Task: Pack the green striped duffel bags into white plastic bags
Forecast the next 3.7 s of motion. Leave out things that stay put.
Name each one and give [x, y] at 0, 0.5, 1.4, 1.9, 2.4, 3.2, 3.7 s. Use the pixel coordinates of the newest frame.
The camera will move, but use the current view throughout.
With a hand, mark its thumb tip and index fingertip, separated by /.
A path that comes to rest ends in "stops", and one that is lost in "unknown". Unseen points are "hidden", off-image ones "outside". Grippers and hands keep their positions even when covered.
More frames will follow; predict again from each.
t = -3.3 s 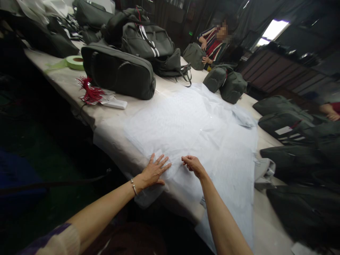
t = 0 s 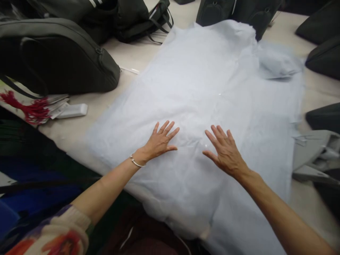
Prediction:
white translucent wrapping sheet: [178, 117] [178, 117] [165, 109] [169, 117] [159, 123] [164, 121] [182, 117]
left hand: [175, 147]/[177, 129] [102, 184]/[102, 179] [135, 201]/[133, 204] [151, 211]/[147, 204] [154, 205]/[151, 207] [155, 209]/[154, 211] [150, 225]/[154, 213]
right hand: [202, 153]/[205, 133] [181, 206]/[181, 185] [178, 209]/[181, 184] [187, 212]/[187, 189] outside [319, 174]/[311, 173] [288, 203]/[284, 196]

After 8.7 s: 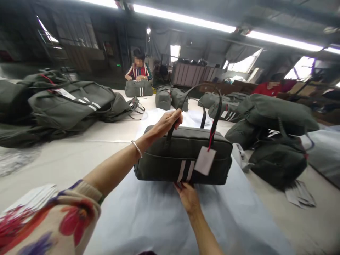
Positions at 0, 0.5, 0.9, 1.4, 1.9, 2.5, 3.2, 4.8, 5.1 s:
green duffel bag with white stripes: [183, 156] [171, 165] [167, 170] [164, 171] [164, 172] [162, 174] [152, 181] [181, 160] [175, 163]
left hand: [181, 111]/[179, 125] [175, 140]/[172, 140] [174, 138]/[173, 123] [163, 184]/[161, 170] [185, 193]/[181, 165] [161, 175]/[167, 167] [152, 166]/[158, 167] [170, 158]/[168, 156] [166, 162]/[170, 161]
right hand: [182, 183]/[186, 180] [210, 169]/[212, 156] [201, 157]/[201, 153] [206, 158]/[202, 154] [191, 155]/[196, 154] [195, 181]/[183, 172] [165, 164]/[158, 144] [188, 132]/[187, 128] [185, 159]/[180, 138]

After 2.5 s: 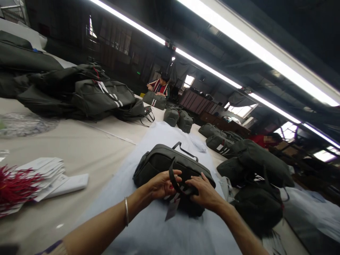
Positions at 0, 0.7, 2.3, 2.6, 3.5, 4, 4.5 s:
green duffel bag with white stripes: [173, 178] [170, 178] [187, 172] [181, 174] [184, 166] [179, 155] [183, 159]
left hand: [179, 176]/[179, 173] [176, 167]/[177, 170] [176, 169]/[175, 167] [173, 171]/[176, 171] unknown
right hand: [197, 193]/[188, 183] [185, 169]/[179, 153] [193, 152]/[192, 149] [187, 174]/[186, 155] [183, 169]/[185, 150] [184, 154]/[185, 140] [182, 154]/[182, 141]

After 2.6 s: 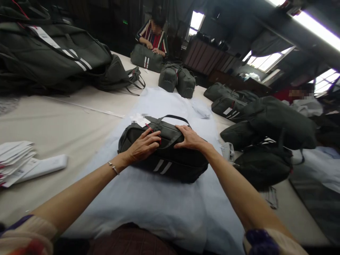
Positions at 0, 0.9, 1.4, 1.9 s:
green duffel bag with white stripes: [164, 150] [168, 141] [167, 127] [173, 130]
right hand: [176, 148]/[176, 126] [170, 144]/[173, 120] [173, 125]/[176, 106] [173, 124]/[174, 108]

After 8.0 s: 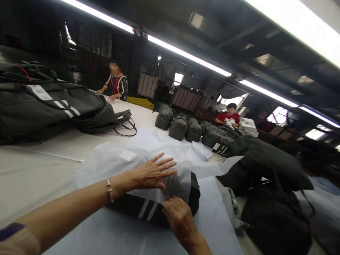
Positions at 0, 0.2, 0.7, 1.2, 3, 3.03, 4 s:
green duffel bag with white stripes: [154, 195] [154, 195] [151, 199] [147, 195] [146, 197] [146, 197] [154, 190]
white translucent wrapping sheet: [157, 163] [149, 164] [146, 169] [153, 169] [149, 250] outside [154, 193]
left hand: [161, 187]/[173, 171] [157, 198]/[172, 182] [156, 208]/[170, 199] [167, 200]/[178, 193] [167, 203]/[179, 199] [167, 203]/[179, 200] unknown
right hand: [170, 209]/[164, 205] [194, 182]/[193, 167] [191, 178]/[192, 178] [171, 209]/[168, 209] unknown

